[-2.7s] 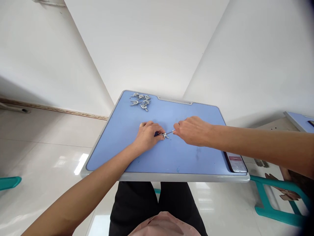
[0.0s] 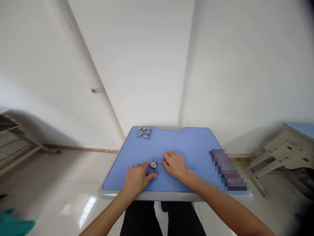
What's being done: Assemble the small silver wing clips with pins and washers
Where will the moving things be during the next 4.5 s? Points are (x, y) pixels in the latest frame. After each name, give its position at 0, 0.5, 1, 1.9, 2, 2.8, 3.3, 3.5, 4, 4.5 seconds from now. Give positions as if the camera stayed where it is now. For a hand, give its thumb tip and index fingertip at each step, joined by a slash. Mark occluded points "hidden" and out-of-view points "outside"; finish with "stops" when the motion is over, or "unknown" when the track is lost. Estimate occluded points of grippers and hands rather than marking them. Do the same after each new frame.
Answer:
small clear-handled screwdriver: hidden (167, 157) (163, 156) (160, 156) (160, 157) (160, 157) (158, 156) (157, 156) (156, 159) (157, 156)
left hand: (153, 171)/(151, 164) (153, 168)/(158, 164) (155, 168)/(155, 165) stops
right hand: (165, 160)/(163, 159) (167, 158)/(164, 157) (165, 154)/(162, 155) (163, 155)/(160, 156) (163, 155)/(160, 157) (162, 153)/(165, 155) (160, 156)/(155, 155) (160, 156)/(153, 155) (156, 159)/(153, 161) (159, 155)/(152, 154)

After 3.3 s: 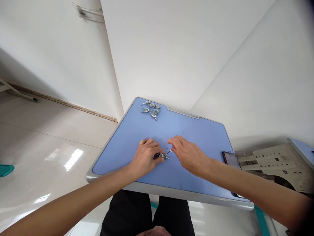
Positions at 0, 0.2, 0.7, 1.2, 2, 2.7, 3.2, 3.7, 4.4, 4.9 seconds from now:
small silver wing clip: (162, 155) (162, 155) (162, 155) (162, 155) (163, 157) (162, 160) (162, 160) (160, 164) stops
left hand: (163, 158)/(164, 155) (163, 158)/(164, 155) (163, 156)/(164, 156) (163, 157)/(164, 155) (159, 157)/(159, 155) (159, 162)/(160, 161) (158, 162)/(167, 156) (159, 164)/(158, 164) (160, 163)/(158, 165) (161, 162)/(160, 162)
right hand: (175, 150)/(168, 146) (177, 151)/(168, 148) (173, 156)/(167, 156) (176, 150)/(167, 147) (168, 163)/(168, 163) (167, 158)/(165, 160) (168, 156)/(166, 153) (165, 168)/(166, 169) (165, 168)/(167, 174) (165, 168)/(167, 173)

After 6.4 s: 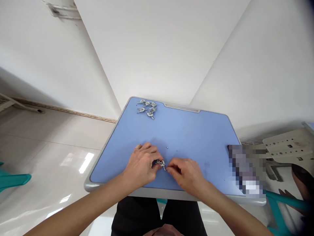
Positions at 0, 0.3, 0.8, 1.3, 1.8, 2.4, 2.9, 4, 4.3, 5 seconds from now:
tiny silver screw pin: (167, 147) (168, 147) (166, 159) (163, 162) (162, 162) (162, 161) hidden hidden hidden hidden
right hand: (169, 166)/(169, 168) (171, 146)/(170, 148) (170, 157)/(168, 159) (169, 160)/(165, 165) (171, 159)/(168, 162) (169, 160)/(164, 157) (168, 158)/(163, 157) (164, 162)/(166, 162) (165, 164)/(166, 163) (167, 162)/(168, 165)

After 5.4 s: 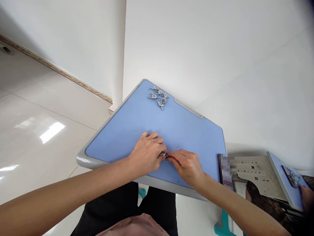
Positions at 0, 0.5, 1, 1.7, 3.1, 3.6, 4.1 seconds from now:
small clear-handled screwdriver: hidden (183, 165) (186, 158) (182, 158) (177, 155) (176, 156) (178, 153)
right hand: (169, 156)/(167, 156) (193, 152)/(184, 153) (187, 158)/(184, 160) (182, 158)/(180, 160) (180, 157)/(187, 159) (176, 159)/(185, 158) (177, 156)/(180, 155)

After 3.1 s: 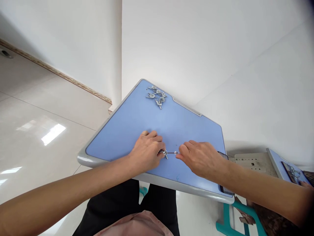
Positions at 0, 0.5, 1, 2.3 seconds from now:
right hand: (178, 154)/(185, 156) (175, 156)/(183, 156) (176, 153)/(179, 153) (178, 154)/(183, 157)

